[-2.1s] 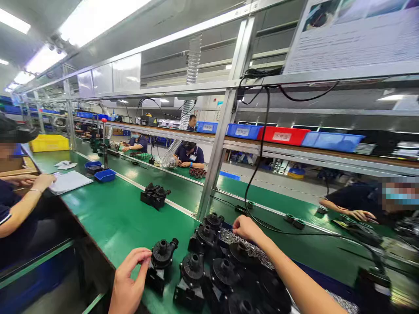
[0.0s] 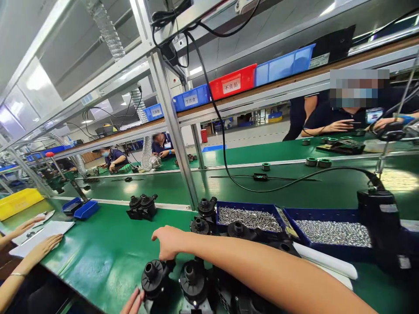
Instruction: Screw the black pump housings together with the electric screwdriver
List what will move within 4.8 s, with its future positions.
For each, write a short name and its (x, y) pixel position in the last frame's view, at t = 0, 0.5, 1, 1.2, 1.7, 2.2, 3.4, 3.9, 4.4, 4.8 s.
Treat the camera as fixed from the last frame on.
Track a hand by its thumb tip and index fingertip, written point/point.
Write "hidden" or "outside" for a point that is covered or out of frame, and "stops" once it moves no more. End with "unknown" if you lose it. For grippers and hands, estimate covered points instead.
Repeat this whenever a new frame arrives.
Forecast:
black pump housing: (136, 208) (136, 208) (136, 208) (136, 207) (147, 215) (156, 239) (144, 236) stops
black pump housing: (148, 208) (148, 208) (148, 208) (148, 208) (156, 214) (178, 241) (178, 241) (178, 241) (171, 253) (174, 254)
right hand: (166, 259)/(151, 242) (168, 269)/(143, 249) (233, 211)/(234, 207) (248, 225)/(248, 220) (239, 221)/(240, 217) (213, 206)/(218, 208) (188, 236)/(181, 222) (186, 241)/(176, 224) (173, 251)/(156, 251) (174, 250)/(162, 252)

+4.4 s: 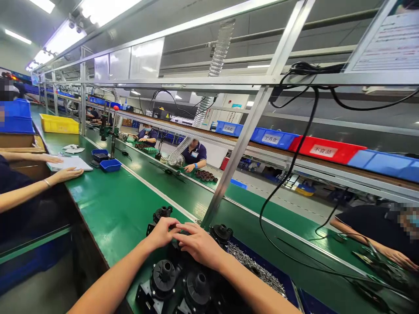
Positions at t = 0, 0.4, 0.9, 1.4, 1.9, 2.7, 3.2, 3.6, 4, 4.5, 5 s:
black pump housing: (175, 249) (176, 250) (176, 250) (179, 249) (177, 252) (180, 246) (185, 232) (184, 231) (184, 227) (182, 228) (182, 235)
left hand: (183, 229)/(181, 234) (180, 229)/(182, 234) (177, 229)/(179, 233) (175, 233)/(183, 237) (175, 226)/(180, 224) (184, 233)/(182, 219) (186, 230)/(184, 218) (182, 241)/(185, 218) (173, 231)/(183, 217) (170, 229)/(183, 217) (172, 232)/(186, 223)
right hand: (182, 248)/(170, 239) (182, 248)/(172, 242) (183, 247)/(172, 241) (183, 243)/(177, 230) (183, 248)/(174, 238) (184, 230)/(182, 232) (188, 252)/(191, 257) (196, 272)/(190, 269) (196, 301)/(201, 287) (213, 305)/(211, 297) (236, 267)/(236, 274)

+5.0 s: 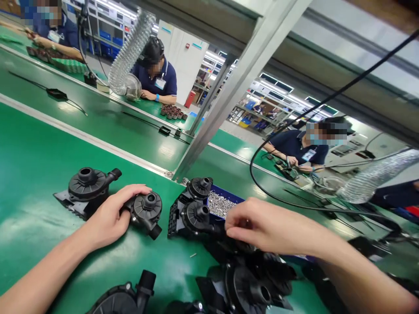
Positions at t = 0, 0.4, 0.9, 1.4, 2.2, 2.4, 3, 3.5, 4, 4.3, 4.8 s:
black pump housing: (85, 192) (85, 192) (85, 192) (85, 192) (85, 192) (81, 195) (81, 265) hidden outside (74, 290) (89, 257)
black pump housing: (145, 212) (149, 222) (153, 229) (154, 229) (163, 224) stops
left hand: (126, 212)/(149, 193) (133, 215)/(150, 199) (130, 225)/(150, 200) (126, 229)/(148, 201) (143, 219)/(145, 193) (100, 186)/(94, 173) (85, 249)/(82, 209) unknown
right hand: (230, 240)/(232, 254) (193, 260)/(186, 260) (192, 266)/(183, 261) (175, 237)/(168, 202) unknown

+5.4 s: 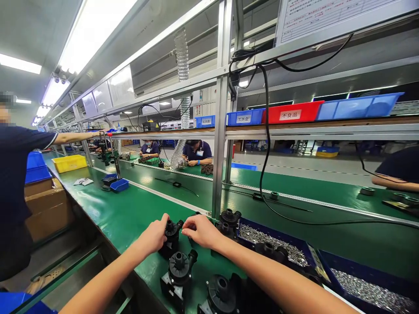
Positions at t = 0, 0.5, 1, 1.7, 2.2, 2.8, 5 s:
left hand: (159, 238)/(168, 222) (163, 223)/(164, 214) (165, 226)/(166, 215) (168, 216)/(167, 213) (173, 218)/(170, 214) (173, 228)/(180, 220) unknown
right hand: (183, 232)/(182, 234) (175, 233)/(179, 235) (173, 225)/(175, 227) (178, 233)/(177, 221) (176, 222)/(179, 215) (172, 252)/(175, 239) outside

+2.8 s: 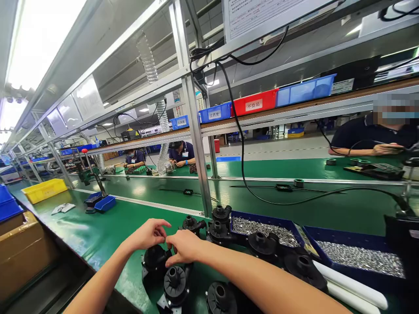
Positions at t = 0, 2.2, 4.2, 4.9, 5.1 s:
black electric screwdriver: (405, 253) (405, 253) (409, 264) outside outside
black pump housing: (221, 299) (221, 299) outside outside outside
right hand: (167, 268)/(169, 253) outside (383, 255)/(376, 241) outside outside

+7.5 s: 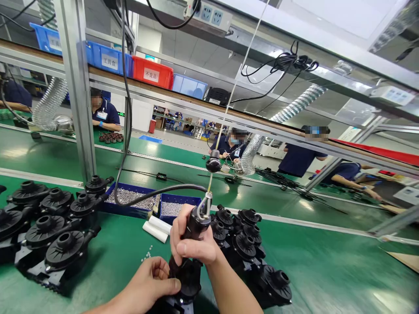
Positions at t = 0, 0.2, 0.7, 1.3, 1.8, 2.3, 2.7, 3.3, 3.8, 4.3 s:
black electric screwdriver: (192, 237) (195, 246) (198, 227) (202, 220) (186, 218) (202, 224) (203, 223) (192, 228) (195, 229) (210, 227)
black pump housing: (183, 288) (182, 281) (177, 263) (177, 263) (177, 263) (173, 263) (172, 263) (168, 265) (165, 266) (176, 273)
right hand: (174, 249)/(181, 230) (174, 258)/(182, 237) (182, 233)/(190, 223) (185, 211)/(191, 212) (171, 209)/(178, 210) (191, 215)/(198, 215) (194, 213)/(200, 212) (184, 215)/(191, 215) (184, 219)/(192, 218) (200, 219)/(206, 217)

